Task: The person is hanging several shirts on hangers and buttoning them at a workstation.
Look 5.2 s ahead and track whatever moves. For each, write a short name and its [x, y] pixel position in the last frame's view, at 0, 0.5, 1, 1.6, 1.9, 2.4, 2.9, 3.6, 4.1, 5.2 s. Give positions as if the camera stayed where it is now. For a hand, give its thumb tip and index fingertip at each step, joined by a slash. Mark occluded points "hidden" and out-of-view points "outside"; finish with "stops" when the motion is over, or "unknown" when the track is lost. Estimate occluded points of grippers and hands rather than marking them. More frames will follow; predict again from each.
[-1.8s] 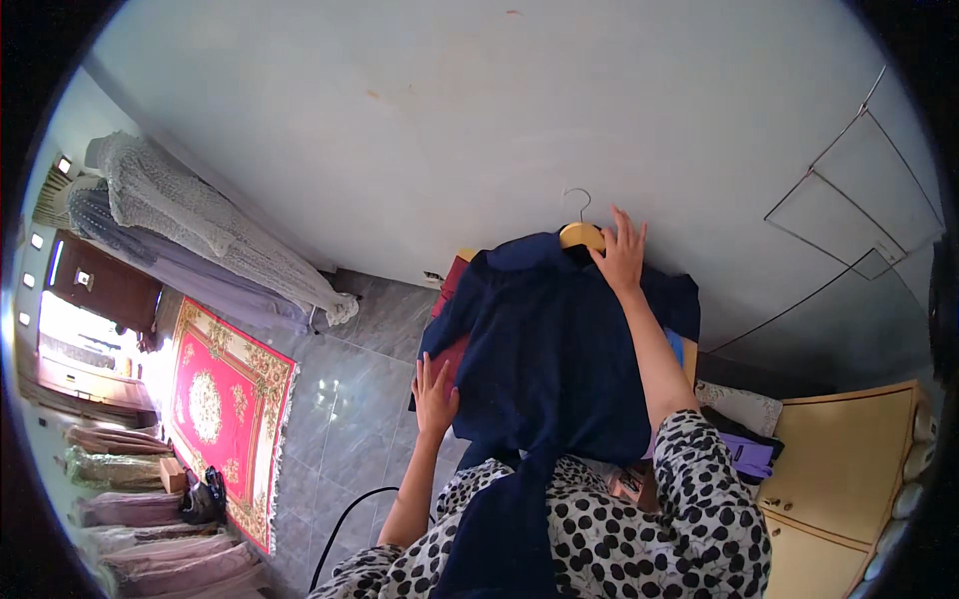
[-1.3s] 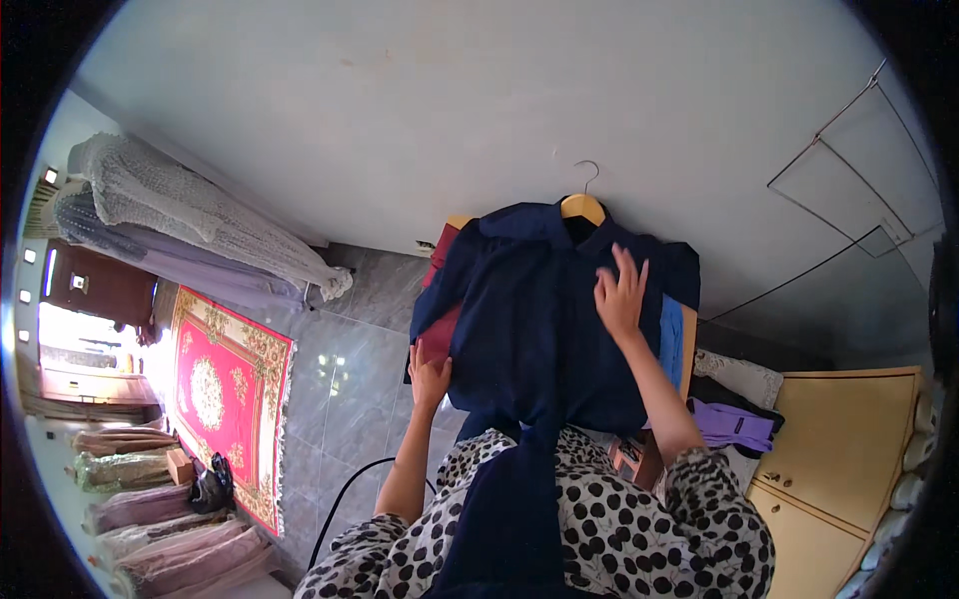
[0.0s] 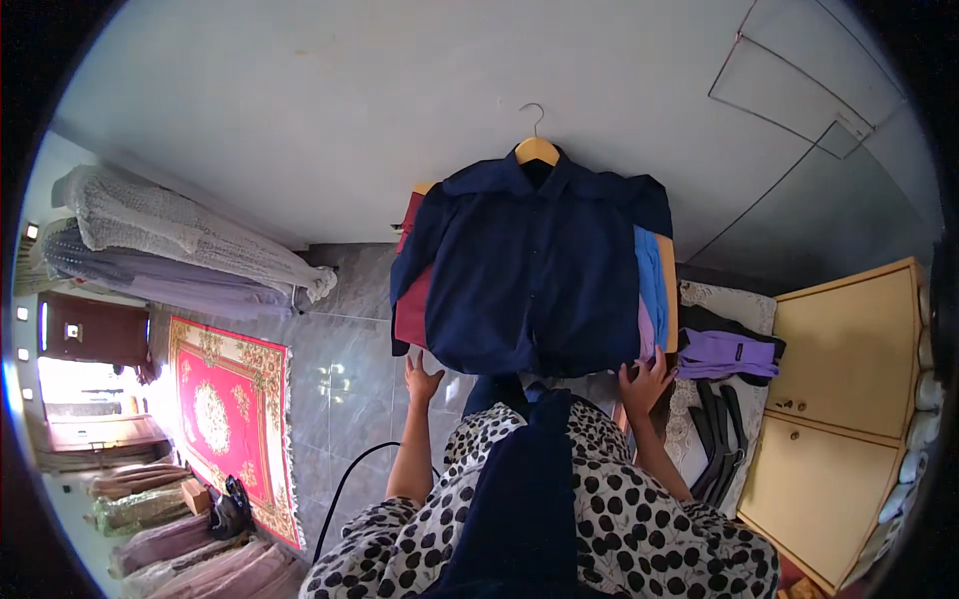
left hand: [445, 366]/[431, 354] [431, 378]/[421, 375] [523, 375]/[539, 347] [518, 401]/[527, 379] [519, 356]/[516, 317] [448, 286]/[438, 263] [406, 248]/[400, 236] [487, 256]/[478, 226] [467, 282]/[453, 256] [508, 328]/[502, 297]
right hand: [628, 363]/[640, 357] [647, 374]/[654, 375] [555, 369]/[565, 357] [553, 388]/[564, 386] [547, 364]/[558, 358] [531, 370]/[530, 351] [522, 362]/[519, 334] [567, 271]/[569, 248] [620, 290]/[633, 266] [580, 327]/[585, 302]

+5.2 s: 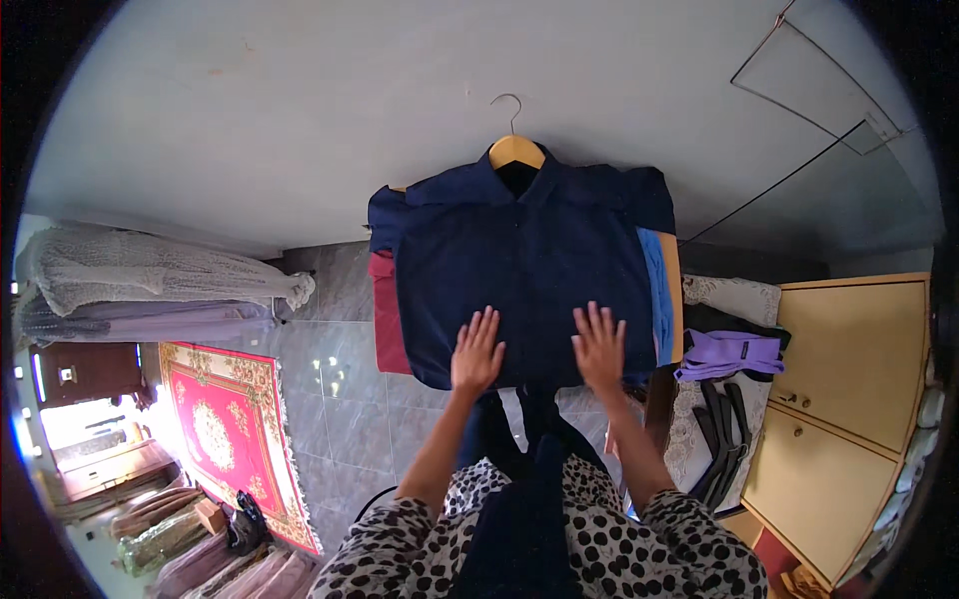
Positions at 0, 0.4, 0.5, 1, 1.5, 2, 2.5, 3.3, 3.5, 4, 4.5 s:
left hand: [498, 343]/[490, 311] [469, 348]/[452, 317] [511, 348]/[501, 316] [419, 377]/[403, 357] [430, 376]/[417, 373] [399, 396]/[390, 386] [502, 331]/[489, 300] [498, 326]/[486, 294] [500, 324]/[495, 295] [468, 337]/[455, 309] [512, 333]/[509, 304]
right hand: [577, 337]/[581, 309] [578, 341]/[587, 312] [544, 346]/[548, 316] [650, 350]/[661, 330] [648, 355]/[657, 354] [667, 364]/[672, 359] [536, 335]/[542, 307] [540, 313]/[546, 283] [553, 312]/[553, 283] [559, 322]/[569, 293] [533, 331]/[531, 304]

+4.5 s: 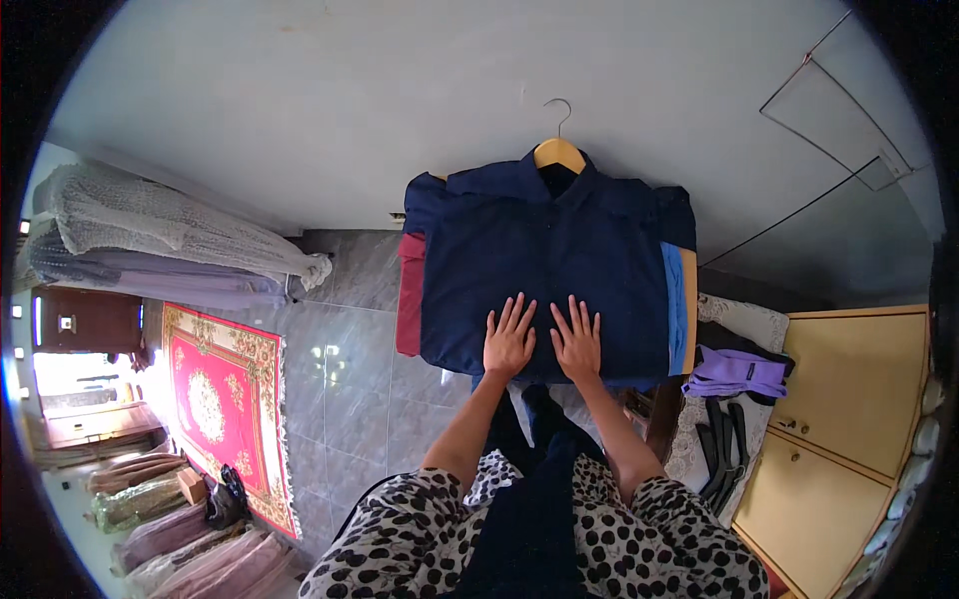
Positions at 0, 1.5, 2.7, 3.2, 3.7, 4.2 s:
left hand: [532, 329]/[532, 300] [532, 332]/[532, 301] [532, 332]/[532, 301] [530, 333]/[532, 303] [512, 293]/[510, 261] [513, 291]/[510, 258]

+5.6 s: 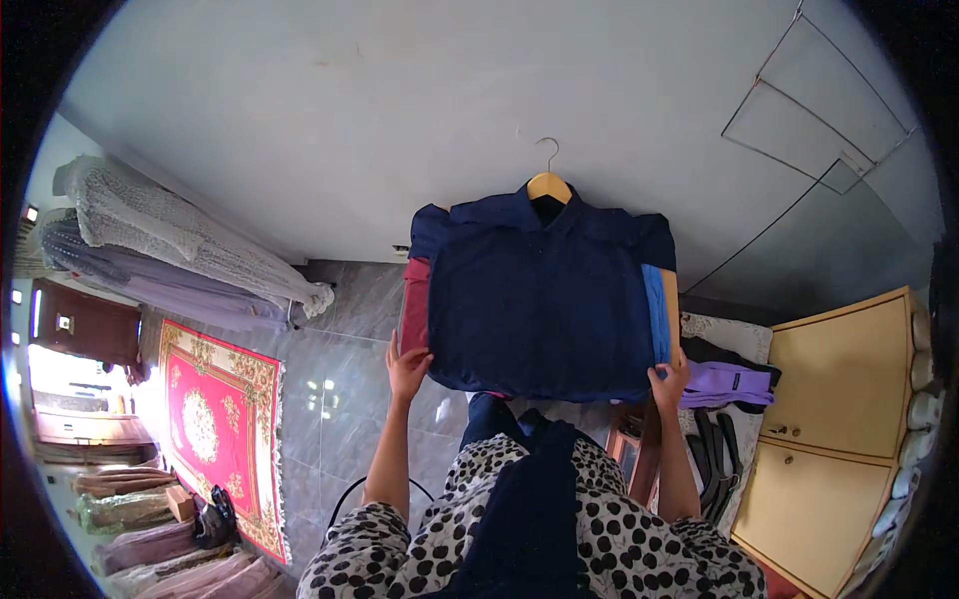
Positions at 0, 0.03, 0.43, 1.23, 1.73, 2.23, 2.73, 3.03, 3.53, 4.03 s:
navy blue button-up shirt: [541, 297] [541, 297] [542, 301] [546, 263] stops
left hand: [431, 359]/[424, 350] [432, 361]/[424, 353] [422, 366]/[413, 357] [416, 219]/[406, 217] [525, 271]/[524, 241] [449, 264]/[438, 238] [487, 272]/[485, 246] [475, 263]/[468, 234] [445, 257]/[434, 232] [509, 278]/[505, 251]
right hand: [648, 370]/[656, 369] [648, 370]/[656, 370] [657, 374]/[665, 373] [685, 240]/[690, 239] [547, 274]/[548, 246] [653, 279]/[666, 259] [597, 279]/[597, 255] [618, 274]/[627, 247] [621, 267]/[628, 242] [582, 281]/[584, 256]

